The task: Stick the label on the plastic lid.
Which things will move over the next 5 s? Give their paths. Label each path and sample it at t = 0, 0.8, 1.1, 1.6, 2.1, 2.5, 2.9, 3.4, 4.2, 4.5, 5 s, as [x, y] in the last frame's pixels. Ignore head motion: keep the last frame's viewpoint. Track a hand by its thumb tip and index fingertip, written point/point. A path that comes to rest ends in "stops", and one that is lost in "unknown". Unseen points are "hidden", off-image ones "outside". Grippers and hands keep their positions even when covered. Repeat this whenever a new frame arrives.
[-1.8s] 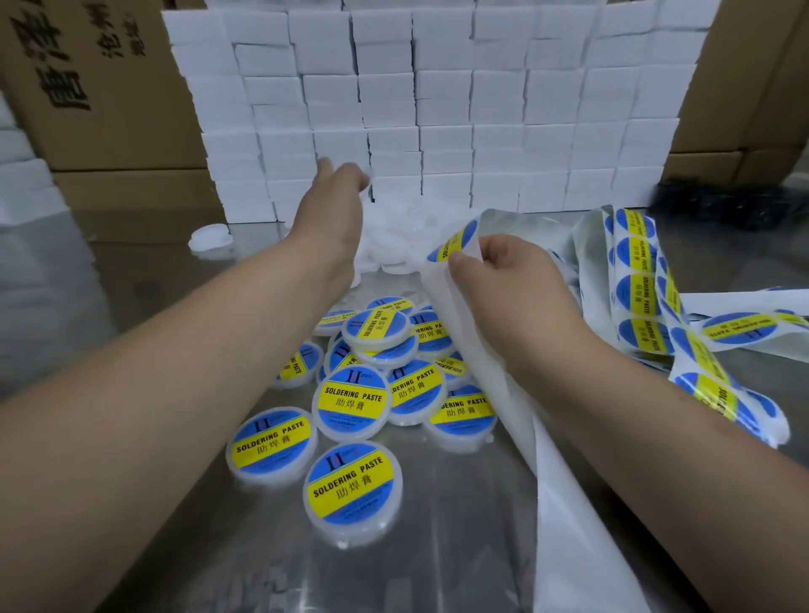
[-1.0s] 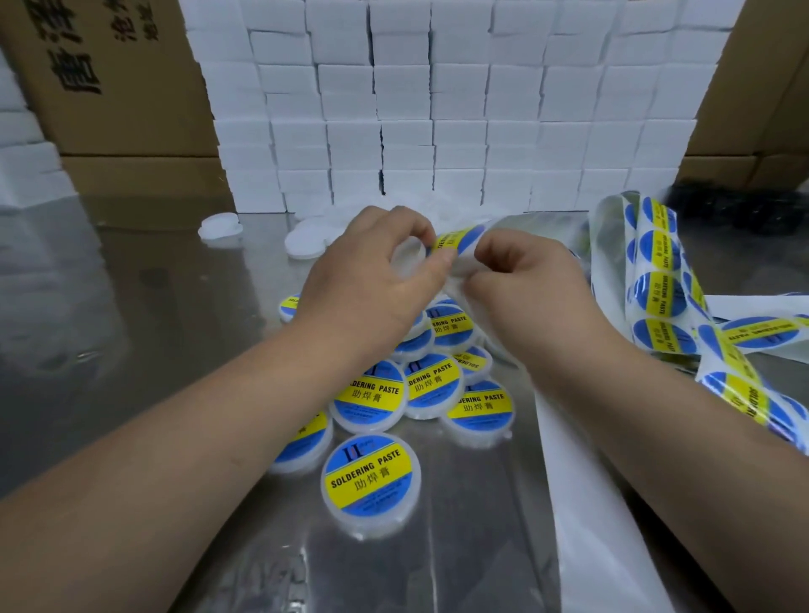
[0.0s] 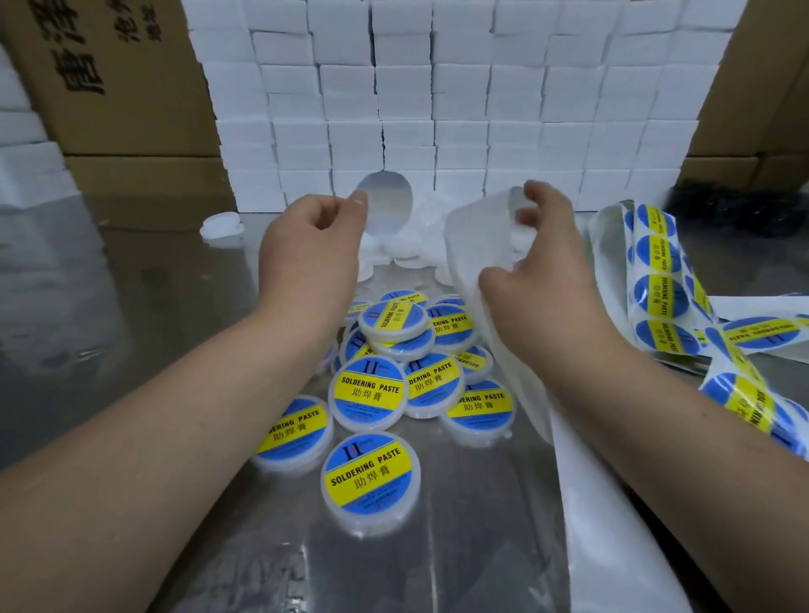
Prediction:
strip of blue and yellow labels on white backing: [478, 259] [481, 278] [475, 304] [483, 298] [461, 327] [463, 328] [465, 330] [467, 331] [471, 327] [476, 316] [461, 335]
round white plastic lid: [392, 255] [368, 235] [366, 232] [386, 239] [390, 247] [397, 256] [412, 254] [413, 254] [423, 250] [417, 235] [426, 251]
round blue and yellow label: [383, 202] [441, 229] [440, 224] [457, 230] [417, 264] [416, 262] [417, 256] [418, 256] [427, 253] [419, 235] [428, 251]
left hand: [355, 182]/[364, 217] [413, 207]/[398, 215] [415, 207]/[396, 210] [425, 244]/[404, 202] [386, 212]/[401, 188] [400, 215]/[429, 209] [445, 240]/[444, 207] [441, 237]/[446, 206] [441, 231]/[450, 193] [427, 209]/[433, 188] [434, 214]/[447, 215]
right hand: [495, 266]/[512, 173] [506, 250]/[475, 225] [478, 251]/[468, 270] [481, 238]/[482, 270] [438, 257]/[436, 285] [439, 255]/[432, 282] [443, 249]/[435, 278] [443, 247]/[435, 278] [439, 251]/[463, 292] [444, 226]/[474, 275] [431, 238]/[454, 281]

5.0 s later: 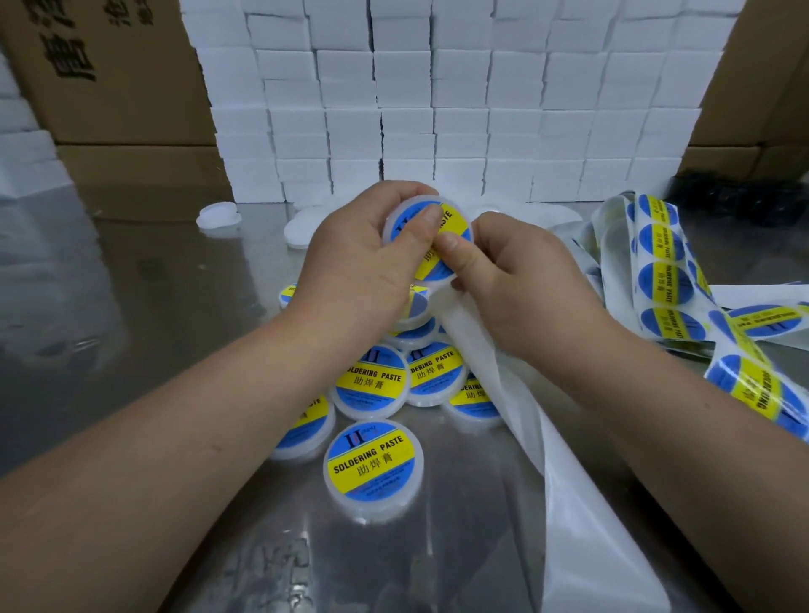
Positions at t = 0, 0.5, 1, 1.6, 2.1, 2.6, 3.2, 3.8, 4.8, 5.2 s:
strip of blue and yellow labels on white backing: [464, 322] [485, 282] [465, 280] [462, 267] [494, 300] [500, 278] [497, 280] [490, 288] [467, 255] [463, 265]
round white plastic lid: [427, 239] [386, 270] hidden hidden hidden [357, 285] [357, 285] [357, 285] hidden hidden
round blue and yellow label: [430, 239] [387, 267] hidden hidden hidden [357, 283] [357, 283] [357, 283] hidden hidden
round blue and yellow label: hidden hidden hidden [529, 220] [530, 219] [528, 209] [528, 233] [518, 239] [471, 197] [440, 236]
left hand: [437, 199]/[450, 199] [364, 223]/[369, 255] [454, 231]/[458, 197] [444, 237]/[472, 188] [456, 226]/[471, 215] [362, 175]/[381, 162] [407, 233]/[407, 217] [400, 213]/[403, 188] [440, 231]/[451, 195] [453, 243]/[447, 219]
right hand: [434, 224]/[457, 268] [492, 225]/[476, 215] [476, 236]/[484, 174] [535, 176]/[495, 228] [526, 252]/[514, 211] [534, 242]/[485, 171] [535, 252]/[566, 168] [525, 257]/[512, 239] [470, 246]/[457, 230] [461, 269]/[437, 263]

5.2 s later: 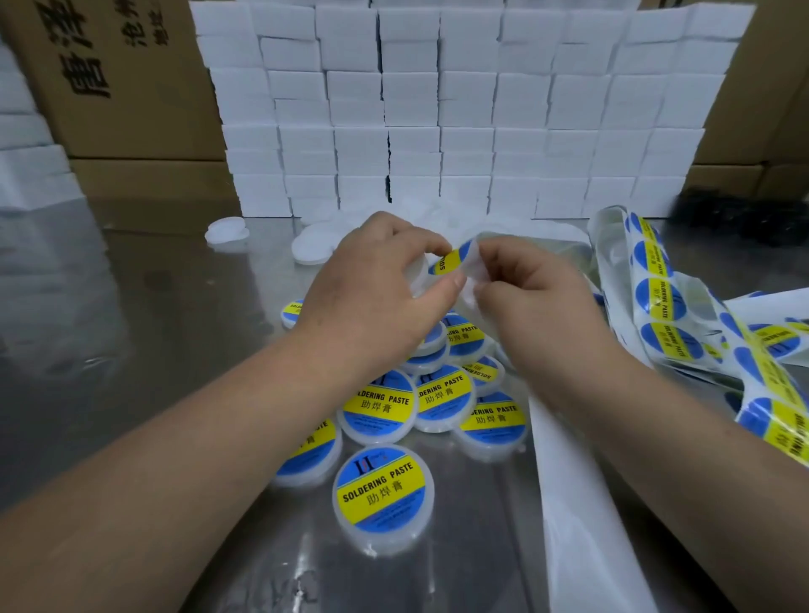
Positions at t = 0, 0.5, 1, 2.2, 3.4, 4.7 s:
strip of blue and yellow labels on white backing: [473, 288] [464, 275] [485, 277] [478, 330] [474, 342] [477, 348]
round white plastic lid: [420, 272] [380, 240] [369, 239] [403, 249] [421, 269] [434, 266]
round blue and yellow label: [450, 259] [441, 240] [437, 230] [433, 263] [423, 268] [435, 264]
left hand: [463, 267]/[457, 242] [422, 218]/[415, 240] [413, 210]/[400, 229] [385, 195]/[418, 188] [447, 249]/[457, 215] [463, 249]/[486, 219]
right hand: [470, 292]/[447, 286] [485, 287]/[448, 277] [510, 274]/[462, 239] [455, 262]/[449, 286] [453, 266]/[449, 305] [446, 265]/[468, 309]

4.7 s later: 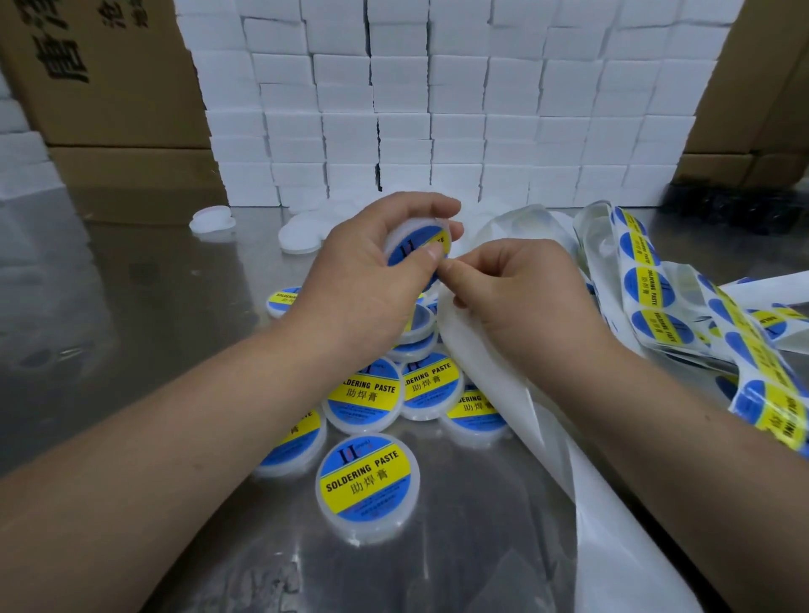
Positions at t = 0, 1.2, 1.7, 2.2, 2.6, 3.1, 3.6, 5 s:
strip of blue and yellow labels on white backing: [465, 335] [478, 294] [496, 255] [476, 294] [497, 281] [497, 287] [471, 308] [485, 291]
round white plastic lid: [417, 246] [404, 272] [395, 308] [336, 328] [280, 346] stops
round blue and yellow label: [421, 249] [405, 271] hidden hidden hidden hidden hidden [281, 351]
round blue and yellow label: hidden hidden hidden hidden hidden [491, 220] [467, 236] [495, 239]
left hand: [449, 233]/[472, 200] [404, 201]/[408, 242] [393, 259]/[394, 214] [463, 269]/[464, 189] [481, 304]/[493, 253] [460, 267]/[467, 216] [459, 269]/[473, 218] [372, 257]/[355, 231]
right hand: [433, 250]/[456, 296] [475, 210]/[456, 263] [501, 246]/[545, 159] [467, 279]/[449, 256] [480, 231]/[492, 241] [494, 268]/[533, 258] [452, 288]/[428, 255] [500, 255]/[489, 253]

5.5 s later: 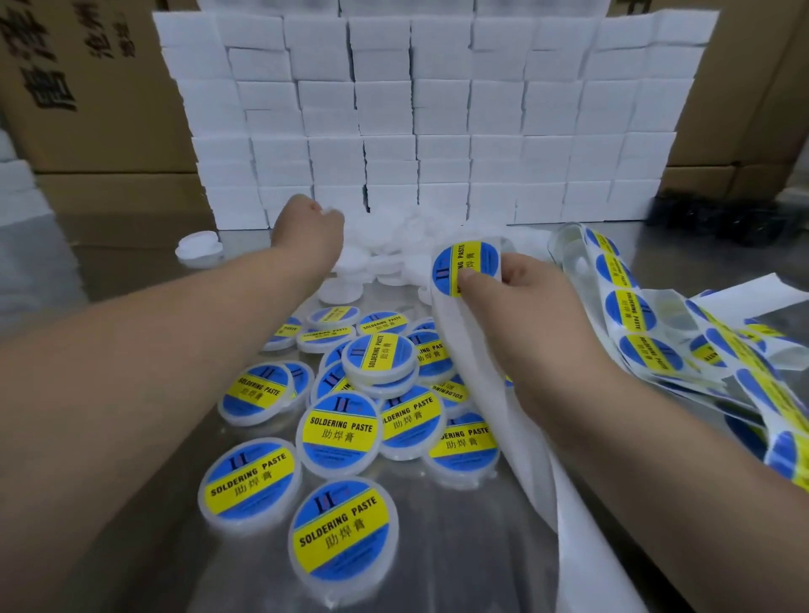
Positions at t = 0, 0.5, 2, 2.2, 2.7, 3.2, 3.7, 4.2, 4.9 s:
strip of blue and yellow labels on white backing: [461, 322] [444, 319] [458, 340] [462, 339] [466, 335] [444, 353] [439, 361] stops
round white plastic lid: [329, 212] [371, 259] [316, 277] [321, 279] [335, 274] [345, 271] [365, 282] [370, 287] [372, 288]
round blue and yellow label: [465, 268] [423, 260] [404, 284] [410, 277] [423, 262] [379, 287] [372, 287] stops
left hand: [327, 214]/[326, 214] [399, 239]/[428, 251] [399, 262]/[356, 255] [410, 276]/[358, 254] [307, 231]/[326, 249] [349, 254]/[358, 239] [361, 231]/[385, 226] [383, 244]/[391, 220] [386, 254]/[391, 220]
right hand: [463, 269]/[483, 295] [437, 302]/[416, 296] [455, 264]/[427, 303] [445, 252]/[437, 301] [455, 259]/[449, 289] [416, 287]/[407, 308] [408, 305]/[391, 315] [408, 299]/[386, 304] [407, 298]/[391, 311]

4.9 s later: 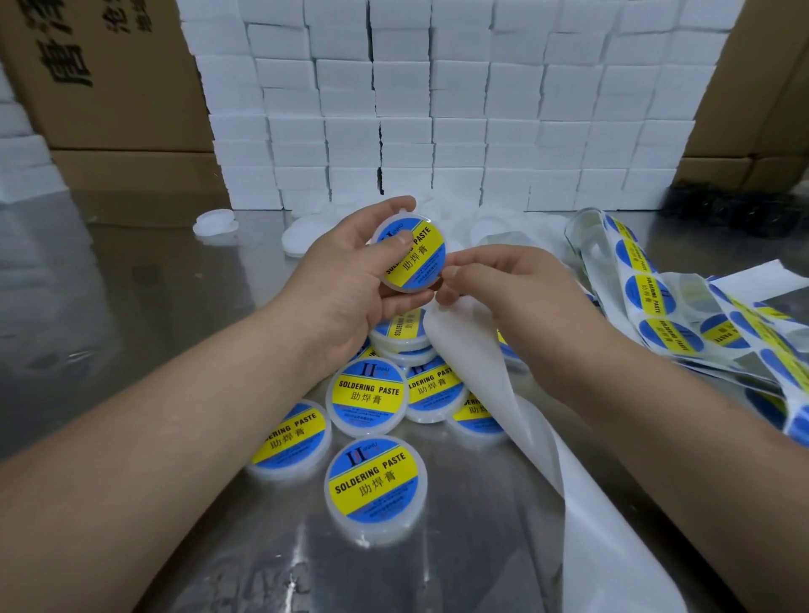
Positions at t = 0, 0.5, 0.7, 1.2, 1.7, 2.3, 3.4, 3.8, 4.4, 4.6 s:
strip of blue and yellow labels on white backing: [464, 329] [476, 326] [481, 319] [476, 334] [484, 310] [451, 299] [489, 323] [510, 319] [493, 317] [490, 318]
round white plastic lid: [408, 252] [358, 229] [399, 244] [435, 273] [414, 301] [414, 313] stops
round blue and yellow label: [411, 252] [359, 228] [399, 242] [436, 271] [416, 298] [414, 309] stops
left hand: [414, 226]/[421, 192] [358, 201]/[361, 167] [390, 212]/[402, 185] [433, 220]/[462, 223] [395, 246]/[411, 276] [431, 229]/[439, 204] [456, 340]/[529, 298] [460, 253]/[473, 224] [396, 179]/[439, 176] [393, 177]/[403, 169]
right hand: [435, 268]/[421, 278] [454, 264]/[451, 296] [459, 239]/[453, 275] [448, 232]/[461, 293] [475, 254]/[459, 250] [452, 275]/[454, 201] [513, 253]/[489, 234] [503, 263]/[492, 194] [471, 285]/[456, 260] [477, 286]/[451, 258]

